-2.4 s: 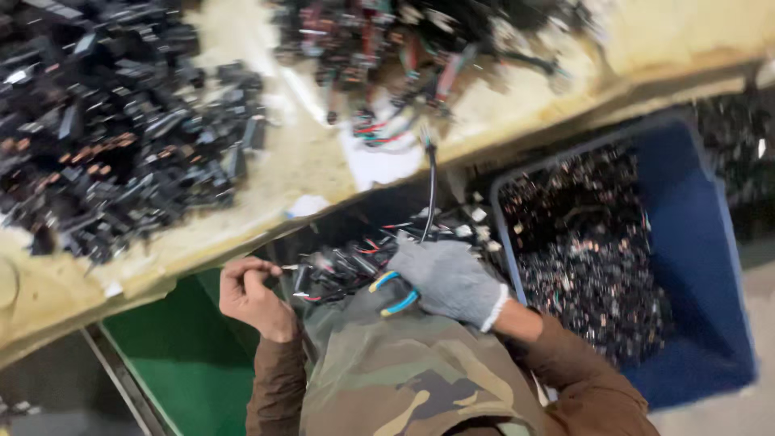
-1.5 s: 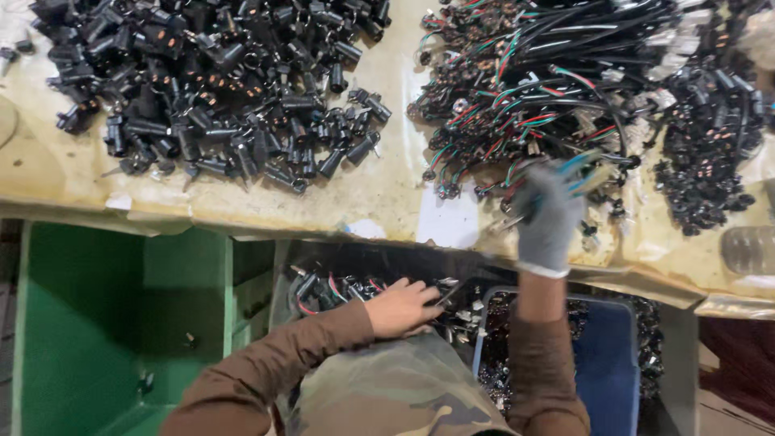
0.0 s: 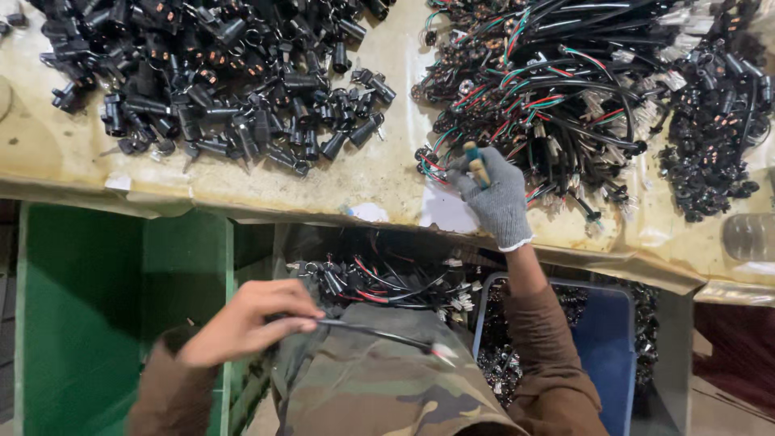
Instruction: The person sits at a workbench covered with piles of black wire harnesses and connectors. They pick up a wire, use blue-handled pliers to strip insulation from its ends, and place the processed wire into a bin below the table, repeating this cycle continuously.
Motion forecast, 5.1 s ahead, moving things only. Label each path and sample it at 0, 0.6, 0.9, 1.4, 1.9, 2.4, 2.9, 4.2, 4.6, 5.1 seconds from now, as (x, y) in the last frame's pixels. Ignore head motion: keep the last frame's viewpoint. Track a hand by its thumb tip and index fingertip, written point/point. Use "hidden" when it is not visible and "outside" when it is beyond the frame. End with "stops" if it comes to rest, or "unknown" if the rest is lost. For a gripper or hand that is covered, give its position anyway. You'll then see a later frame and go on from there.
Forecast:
blue and yellow handled pliers: (476, 166) (467, 143) (611, 127) (405, 203) (417, 197) (427, 268) (507, 355) (605, 193) (421, 197) (513, 251)
black lock barrel: (379, 88) (379, 88) (384, 113) (340, 190) (385, 245) (390, 270) (411, 345) hidden hidden hidden
black wire harness: hidden hidden hidden (478, 186) (481, 183) (380, 208) (413, 249) hidden hidden hidden
black lock barrel: (366, 130) (366, 130) (366, 130) (366, 130) (366, 130) (366, 130) (366, 130) (344, 154) (325, 169) (369, 250)
left hand: (307, 329)/(313, 317) (372, 147)/(377, 127) (387, 110)/(401, 97) (358, 193)/(341, 165) (406, 268)/(403, 248) (402, 295)/(394, 273) (428, 365)/(445, 317) (382, 185)/(379, 154) (371, 192)/(364, 163) (418, 279)/(413, 261)
right hand: (452, 173)/(464, 165) (444, 146)/(457, 131) (676, 91)/(660, 81) (417, 212)/(410, 181) (409, 198)/(415, 183) (401, 255)/(399, 244) (503, 390)/(486, 378) (559, 184)/(559, 176) (417, 200)/(425, 180) (444, 236)/(449, 236)

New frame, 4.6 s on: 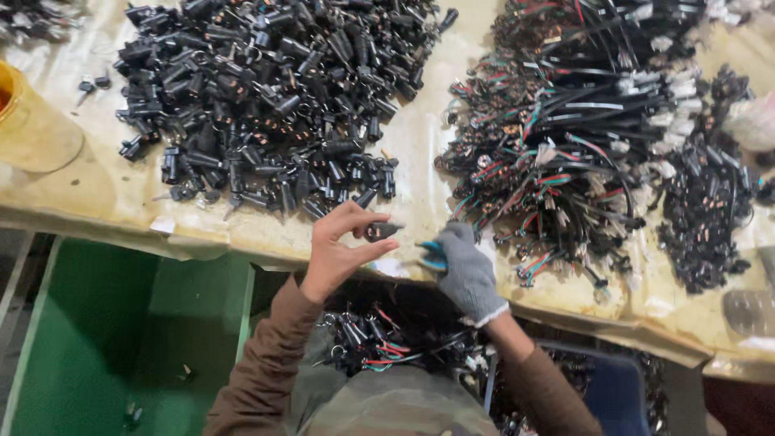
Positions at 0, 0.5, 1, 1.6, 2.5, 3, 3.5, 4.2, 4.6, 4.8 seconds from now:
blue and yellow handled pliers: (432, 256) (528, 313) (544, 384) (531, 240) (489, 267) (459, 353) (540, 396) (473, 268) (468, 230) (463, 250)
black lock barrel: (380, 230) (408, 313) (427, 356) (367, 374) hidden hidden hidden hidden hidden hidden
black wire harness: hidden (505, 226) (421, 286) (445, 371) hidden hidden hidden hidden hidden hidden
black lock barrel: hidden (364, 203) (364, 203) (364, 203) (388, 246) (422, 361) (435, 395) hidden hidden hidden
black wire harness: hidden hidden hidden hidden hidden (451, 286) (467, 316) (416, 244) (456, 220) (437, 421)
black wire harness: hidden hidden hidden hidden hidden hidden (510, 262) (445, 270) (434, 256) (437, 251)
left hand: (392, 249)/(386, 222) (432, 336)/(426, 318) (429, 364)/(437, 348) (386, 417)/(402, 410) (390, 236)/(388, 230) (436, 373)/(436, 349) (445, 413)/(460, 373) (404, 278)/(410, 253) (406, 348)/(437, 326) (365, 420)/(398, 420)
right hand: (429, 258)/(437, 240) (463, 295)/(467, 295) (493, 405)/(474, 393) (507, 246)/(508, 251) (478, 266)/(485, 256) (429, 372)/(420, 354) (530, 435)/(506, 416) (469, 268)/(473, 254) (472, 235)/(477, 219) (447, 257)/(458, 240)

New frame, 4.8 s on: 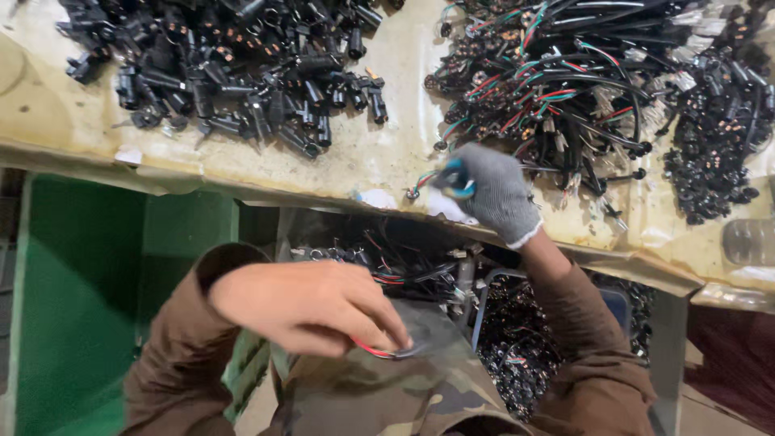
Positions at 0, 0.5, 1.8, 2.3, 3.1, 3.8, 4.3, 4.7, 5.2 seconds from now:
blue and yellow handled pliers: (455, 179) (415, 190) (400, 240) (451, 313) (487, 224) (442, 170) (424, 186) (430, 185) (436, 183)
black wire harness: (426, 180) (500, 190) (427, 190) (440, 240) (364, 263) hidden hidden hidden hidden
black lock barrel: hidden hidden hidden hidden hidden hidden hidden (318, 11) (407, 214)
left hand: (346, 343)/(377, 342) (368, 152)/(359, 152) (406, 280)/(416, 259) (412, 312)/(424, 296) (354, 271)/(372, 235) (259, 84)/(219, 69) (353, 53)/(341, 17) (349, 41)/(344, 14) (385, 217)/(411, 216)
right hand: (438, 187)/(450, 169) (403, 196)/(416, 185) (394, 260)/(395, 241) (410, 352)/(404, 336) (486, 225)/(486, 202) (443, 176)/(436, 151) (428, 193)/(426, 165) (424, 191)/(432, 172) (424, 190)/(434, 172)

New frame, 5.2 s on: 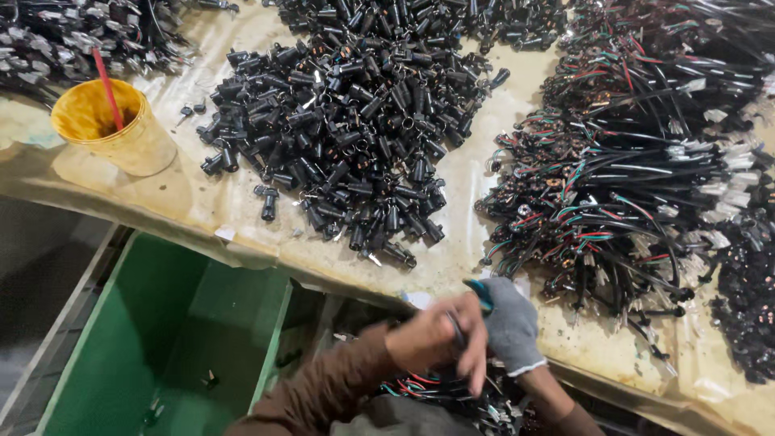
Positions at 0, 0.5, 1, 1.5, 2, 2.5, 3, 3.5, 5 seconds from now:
blue and yellow handled pliers: (478, 297) (563, 359) (485, 367) outside outside (520, 380) (545, 403) (572, 427) (565, 278)
black lock barrel: (457, 329) (434, 344) (442, 364) (482, 418) (410, 369) hidden hidden hidden hidden
black wire harness: hidden (536, 273) (463, 292) (495, 335) (463, 413) hidden hidden hidden hidden
left hand: (438, 331)/(458, 331) (459, 361)/(455, 355) (457, 385)/(460, 364) outside/(517, 408) (390, 426)/(426, 403) (467, 411)/(470, 357) (444, 407)/(457, 366) (411, 407)/(425, 388) (453, 299)/(466, 275)
right hand: (466, 302)/(477, 287) (505, 341)/(515, 340) (466, 351)/(475, 351) outside (648, 418)/outside (490, 367)/(485, 347) (489, 346)/(492, 329) (551, 425)/outside (551, 271)/(582, 276)

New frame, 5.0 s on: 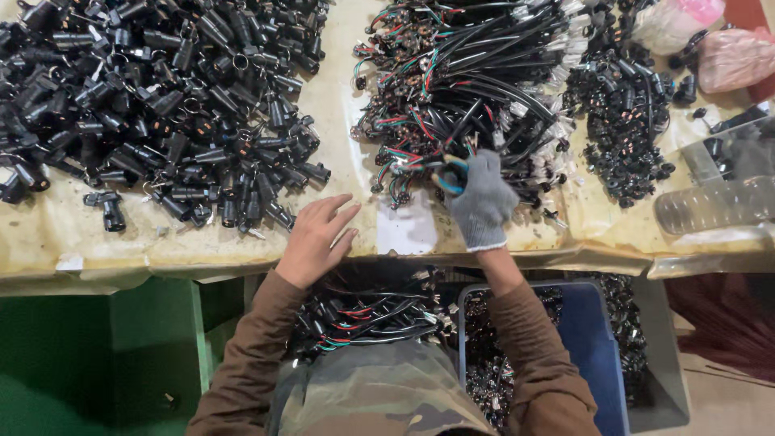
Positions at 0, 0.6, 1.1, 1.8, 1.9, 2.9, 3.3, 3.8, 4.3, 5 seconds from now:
blue and yellow handled pliers: (451, 174) (467, 201) (436, 188) (527, 111) (548, 98) (351, 229) (381, 321) (378, 296) (463, 358) (505, 220)
black lock barrel: (315, 172) (315, 172) (314, 186) (237, 205) (253, 224) (303, 287) (360, 339) (341, 306) (376, 366) hidden
black wire harness: hidden hidden hidden hidden hidden (372, 180) (335, 250) (353, 227) (394, 269) hidden
left hand: (354, 233)/(358, 205) (321, 211)/(322, 183) (314, 198)/(326, 177) (270, 209)/(247, 184) (281, 225)/(257, 204) (331, 300)/(327, 284) (377, 359)/(383, 335) (359, 328)/(361, 299) (396, 374)/(402, 341) (317, 200)/(341, 176)
right hand: (436, 172)/(465, 167) (461, 202)/(468, 183) (437, 206)/(458, 187) (524, 57)/(520, 57) (548, 75)/(544, 68) (338, 241)/(339, 231) (376, 347)/(357, 325) (351, 294)/(352, 288) (432, 380)/(426, 371) (466, 221)/(476, 204)

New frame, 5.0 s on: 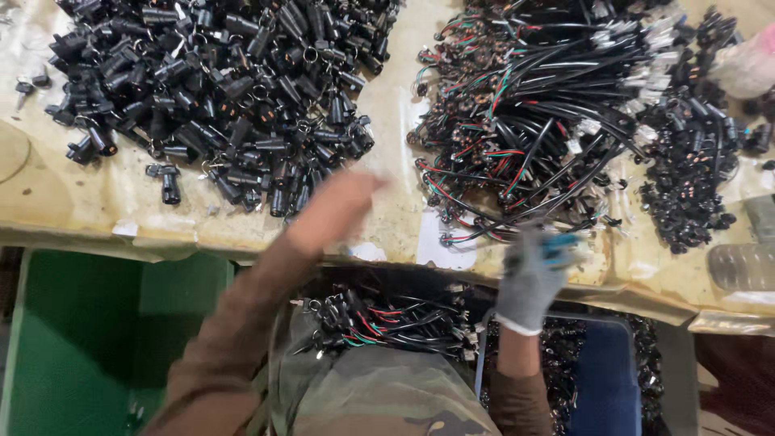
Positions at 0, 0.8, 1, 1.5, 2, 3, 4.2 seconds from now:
blue and yellow handled pliers: (555, 249) (417, 244) (425, 247) (422, 318) (495, 372) (622, 205) (400, 306)
black lock barrel: hidden (384, 270) (394, 301) (389, 317) (408, 371) hidden hidden
black wire harness: hidden (484, 211) (483, 212) (394, 246) (413, 283) hidden hidden
black lock barrel: hidden hidden hidden hidden hidden (352, 227) (376, 324)
left hand: (364, 201)/(391, 180) (398, 292)/(380, 265) (415, 314)/(406, 303) (406, 332)/(399, 316) (432, 383)/(419, 362) (359, 239)/(345, 217) (395, 338)/(380, 319)
right hand: (512, 243)/(526, 228) (430, 258)/(422, 233) (433, 255)/(429, 234) (398, 314)/(395, 294) (479, 405)/(464, 388) (628, 190)/(608, 192) (370, 323)/(376, 300)

